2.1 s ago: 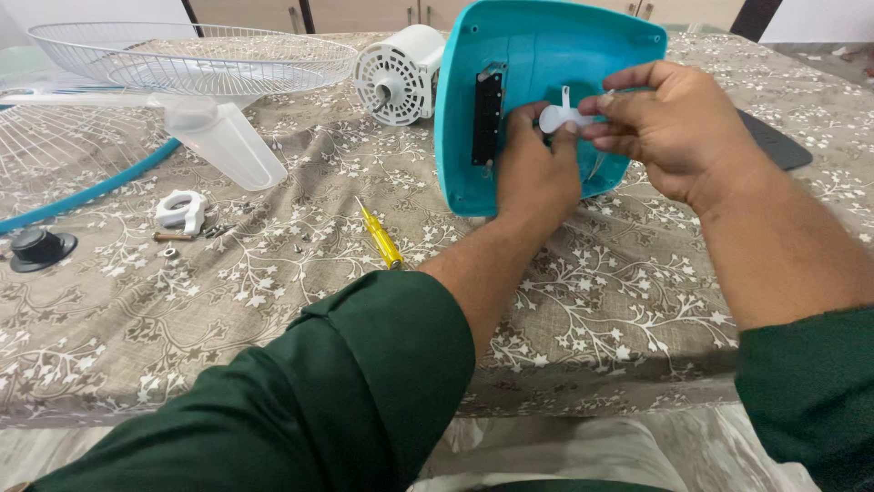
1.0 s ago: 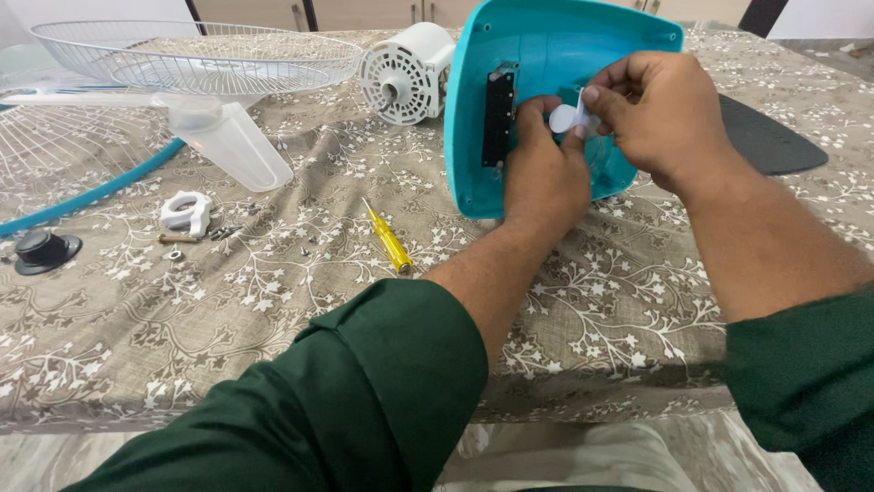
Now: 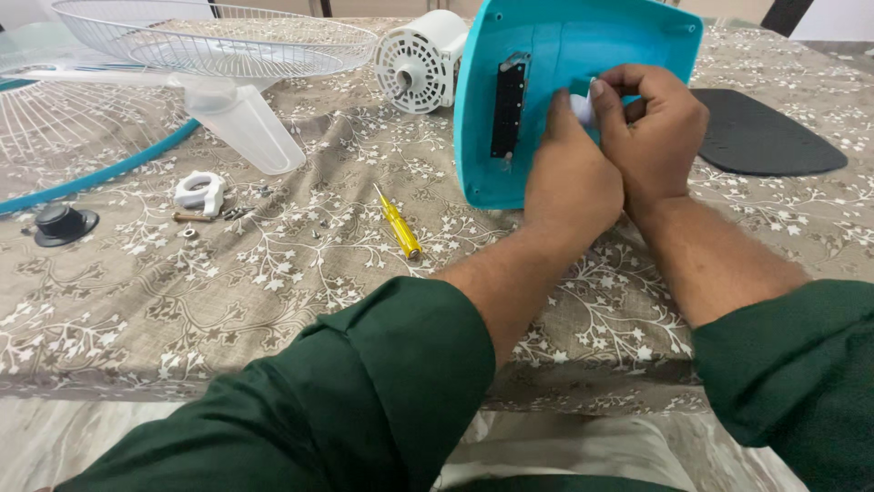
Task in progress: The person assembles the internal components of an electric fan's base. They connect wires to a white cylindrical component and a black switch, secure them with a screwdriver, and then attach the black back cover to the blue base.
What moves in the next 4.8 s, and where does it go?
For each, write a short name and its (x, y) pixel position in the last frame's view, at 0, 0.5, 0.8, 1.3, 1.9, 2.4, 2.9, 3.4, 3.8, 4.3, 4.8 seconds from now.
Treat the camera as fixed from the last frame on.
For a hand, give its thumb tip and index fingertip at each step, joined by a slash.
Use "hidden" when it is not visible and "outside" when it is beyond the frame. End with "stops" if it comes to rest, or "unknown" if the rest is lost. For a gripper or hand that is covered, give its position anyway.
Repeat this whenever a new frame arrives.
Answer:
yellow screwdriver: (399, 225) (399, 225) (399, 225) (399, 254) (474, 168) (614, 128) (646, 106) (645, 111) (640, 108) (654, 111) (652, 115)
left hand: (603, 144)/(558, 87) (611, 159)/(600, 143) (435, 218)/(401, 207) (406, 235)/(368, 205) (475, 204)/(449, 154) (600, 176)/(593, 150) (597, 148)/(545, 100) (496, 130)/(426, 79) (475, 156)/(458, 90) (469, 162)/(459, 98) (466, 163)/(456, 95)
right hand: (598, 88)/(605, 81) (583, 114)/(604, 85) (574, 130)/(605, 97) (569, 133)/(614, 95) (567, 136)/(623, 79) (604, 140)/(582, 167) (643, 124)/(648, 106) (643, 133)/(656, 111) (650, 126)/(658, 120) (647, 129)/(673, 123) (629, 131)/(669, 109)

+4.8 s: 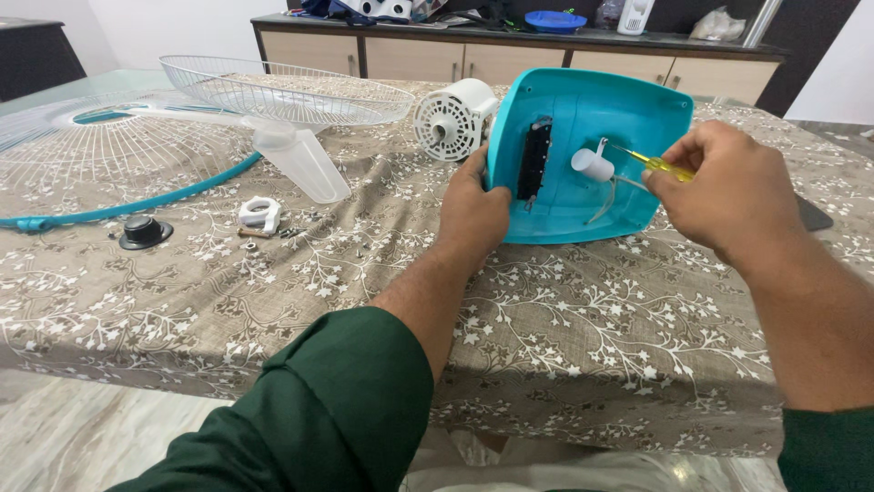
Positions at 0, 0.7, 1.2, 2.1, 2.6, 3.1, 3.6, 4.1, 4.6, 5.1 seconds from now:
yellow screwdriver: (657, 164) (650, 156) (653, 159) (641, 157) (635, 153) (632, 154) (532, 259) (524, 272) (415, 230) (362, 206)
white cylindrical capacitor with wires: (593, 165) (593, 165) (593, 165) (593, 165) (593, 165) (593, 165) (593, 165) (593, 165) (566, 162) (557, 161)
blue fan base: (587, 156) (586, 154) (587, 154) (587, 156) (588, 154) (589, 152) (552, 147) (562, 151) stops
left hand: (500, 194)/(494, 140) (501, 194)/(497, 140) (499, 196)/(493, 139) (496, 197)/(497, 148) (497, 193)/(498, 144) (494, 194)/(495, 144) (449, 179)/(435, 140) (498, 272)/(506, 244) (389, 223)/(400, 221) (343, 206)/(341, 185)
right hand: (638, 175)/(671, 160) (664, 160)/(677, 182) (663, 152)/(675, 190) (652, 160)/(664, 191) (646, 163)/(665, 195) (644, 161)/(656, 196) (540, 274)/(533, 248) (601, 191)/(621, 188) (598, 231)/(602, 228) (583, 237)/(589, 219)

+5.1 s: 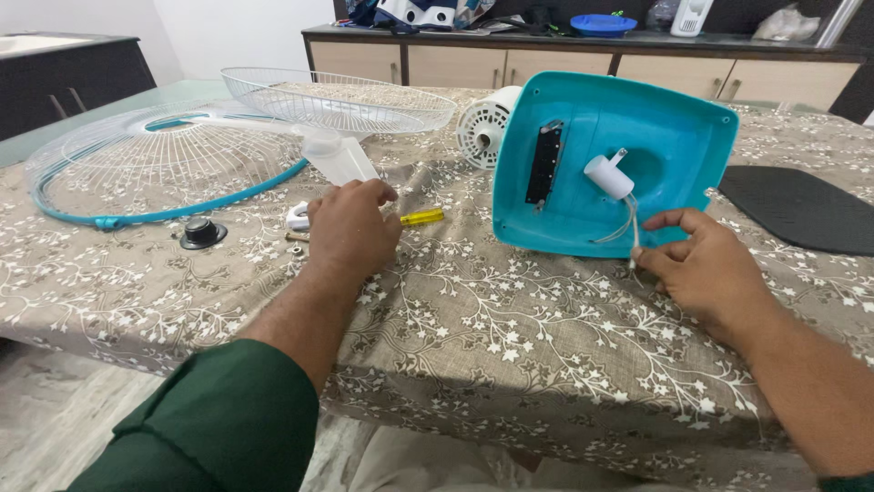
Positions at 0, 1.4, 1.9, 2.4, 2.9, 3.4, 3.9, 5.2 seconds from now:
left hand: (392, 219)/(391, 198) (604, 274)/(578, 268) (587, 241)/(573, 238) (596, 235)/(598, 248) (590, 234)/(604, 245) (608, 250)/(613, 229) (607, 250)/(596, 249) (597, 228)/(590, 238)
right hand: (637, 257)/(643, 237) (617, 221)/(628, 206) (639, 214)/(636, 215) (636, 228)/(619, 232) (638, 227)/(628, 229) (632, 228)/(623, 228) (631, 224)/(621, 228) (615, 230)/(626, 225)

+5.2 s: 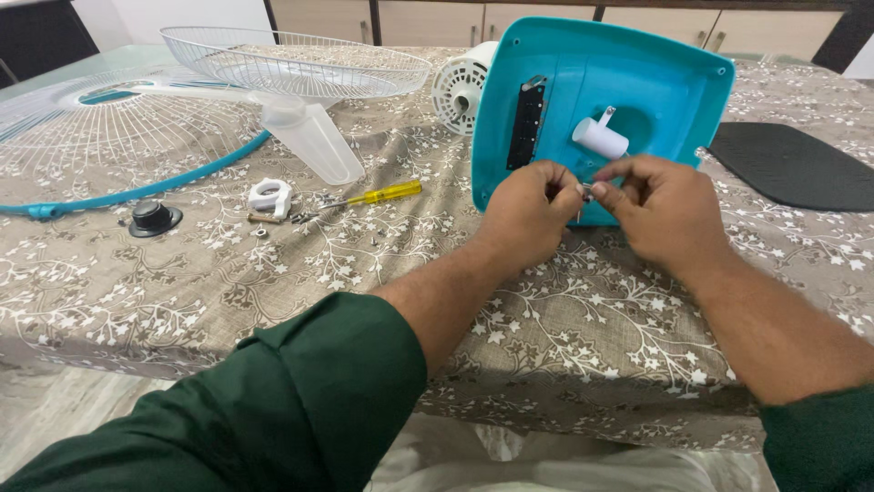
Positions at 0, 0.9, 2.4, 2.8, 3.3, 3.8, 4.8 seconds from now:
left hand: (579, 191)/(570, 202) (580, 184)/(580, 182) (584, 180)/(585, 188) (582, 177)/(581, 183) (581, 172)/(581, 180) (588, 184)/(589, 177) (591, 182)/(587, 177)
right hand: (598, 193)/(609, 187) (589, 192)/(589, 192) (595, 186)/(593, 178) (589, 189)/(588, 180) (594, 189)/(592, 184) (609, 170)/(606, 173) (604, 180)/(604, 174)

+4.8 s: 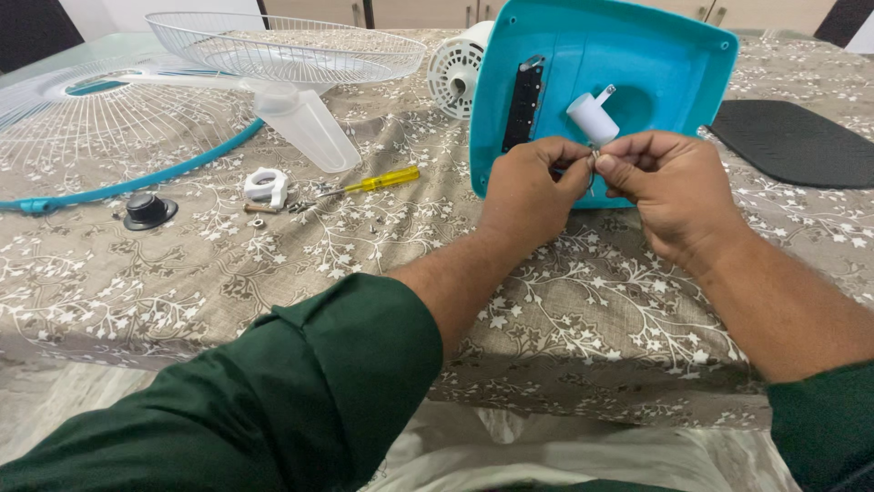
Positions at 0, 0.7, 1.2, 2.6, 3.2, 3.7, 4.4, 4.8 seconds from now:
left hand: (590, 165)/(586, 159) (591, 160)/(593, 159) (591, 155)/(594, 159) (608, 186)/(605, 179) (595, 177)/(590, 175) (600, 181)/(593, 179) (596, 179)/(590, 179) (603, 193)/(598, 189)
right hand: (603, 162)/(603, 156) (603, 159)/(605, 153) (599, 161)/(607, 148) (618, 179)/(618, 200) (641, 155)/(630, 170) (612, 181)/(615, 183) (605, 185)/(611, 175) (617, 178)/(613, 196)

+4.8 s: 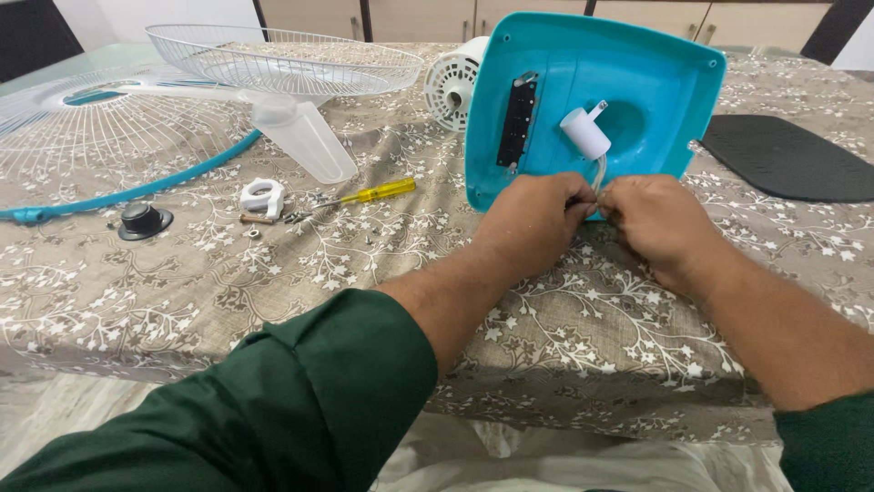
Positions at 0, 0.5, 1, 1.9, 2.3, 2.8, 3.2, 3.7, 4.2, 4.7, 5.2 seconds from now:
yellow screwdriver: (370, 194) (370, 194) (370, 194) (370, 194) (370, 194) (370, 194) (370, 194) (360, 194) (376, 148) (542, 196) (613, 152)
white cylindrical capacitor with wires: (584, 134) (587, 133) (586, 132) (613, 128) (589, 129) (590, 131) (573, 133) (573, 133) (573, 133) (573, 133) (587, 125)
left hand: (592, 207)/(587, 202) (591, 198)/(585, 194) (600, 198)/(592, 193) (600, 230)/(584, 134) (595, 231)/(566, 139) (576, 209)/(557, 156) (478, 205)/(471, 192) (322, 207)/(328, 202) (329, 159)/(332, 156) (513, 154)/(521, 152) (558, 161)/(566, 104)
right hand: (606, 191)/(603, 209) (602, 197)/(605, 194) (611, 176)/(612, 198) (637, 147)/(648, 143) (606, 165)/(609, 156) (598, 170)/(614, 165) (577, 158)/(588, 160) (422, 269)/(429, 250) (479, 174)/(503, 145) (565, 198)/(542, 217) (637, 158)/(593, 163)

